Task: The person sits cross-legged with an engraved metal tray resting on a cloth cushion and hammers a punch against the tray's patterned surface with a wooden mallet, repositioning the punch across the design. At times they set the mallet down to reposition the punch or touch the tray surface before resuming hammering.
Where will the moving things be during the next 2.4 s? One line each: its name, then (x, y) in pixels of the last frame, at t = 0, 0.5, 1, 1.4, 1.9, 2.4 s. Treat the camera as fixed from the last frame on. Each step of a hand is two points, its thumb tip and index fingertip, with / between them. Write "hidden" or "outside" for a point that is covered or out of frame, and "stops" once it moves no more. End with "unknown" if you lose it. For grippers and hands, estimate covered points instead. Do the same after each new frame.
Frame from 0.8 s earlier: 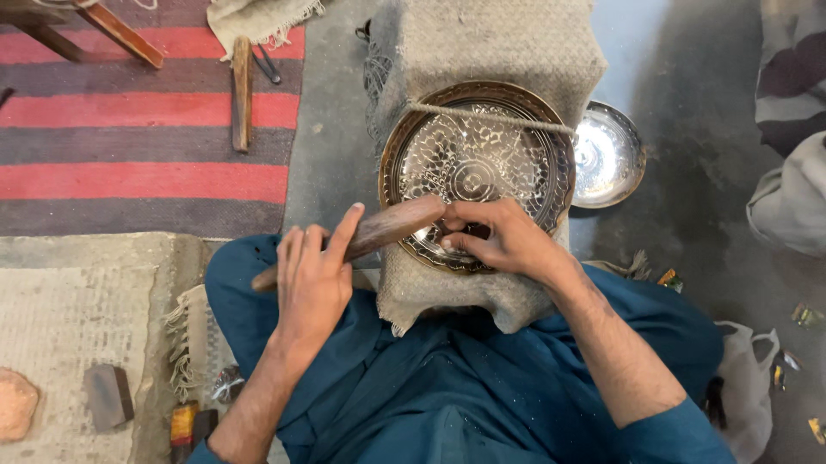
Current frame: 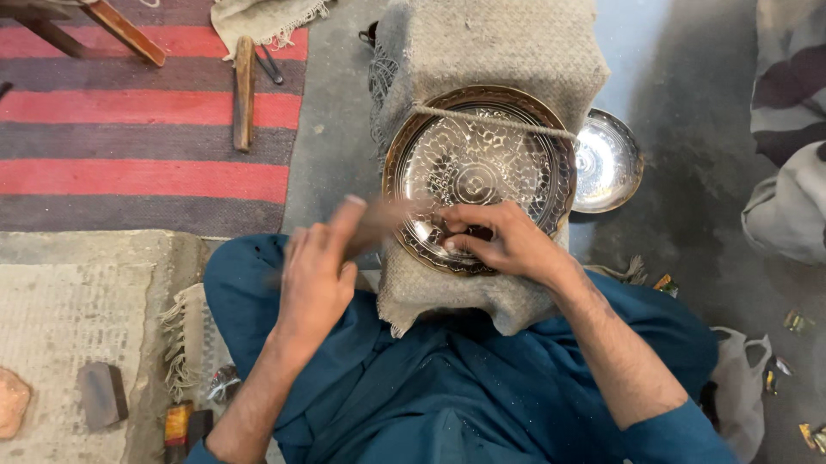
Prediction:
wooden stick mallet: (355, 237) (356, 243) (362, 257) (361, 272) (349, 269) (368, 252)
left hand: (348, 260)/(341, 196) (345, 269)/(353, 206) (368, 297)/(346, 237) (355, 299)/(351, 237) (344, 292)/(341, 233) (363, 288)/(353, 224)
right hand: (450, 245)/(437, 214) (454, 242)/(440, 214) (447, 245)/(423, 214) (445, 250)/(436, 236) (452, 243)/(439, 213) (458, 245)/(450, 210)

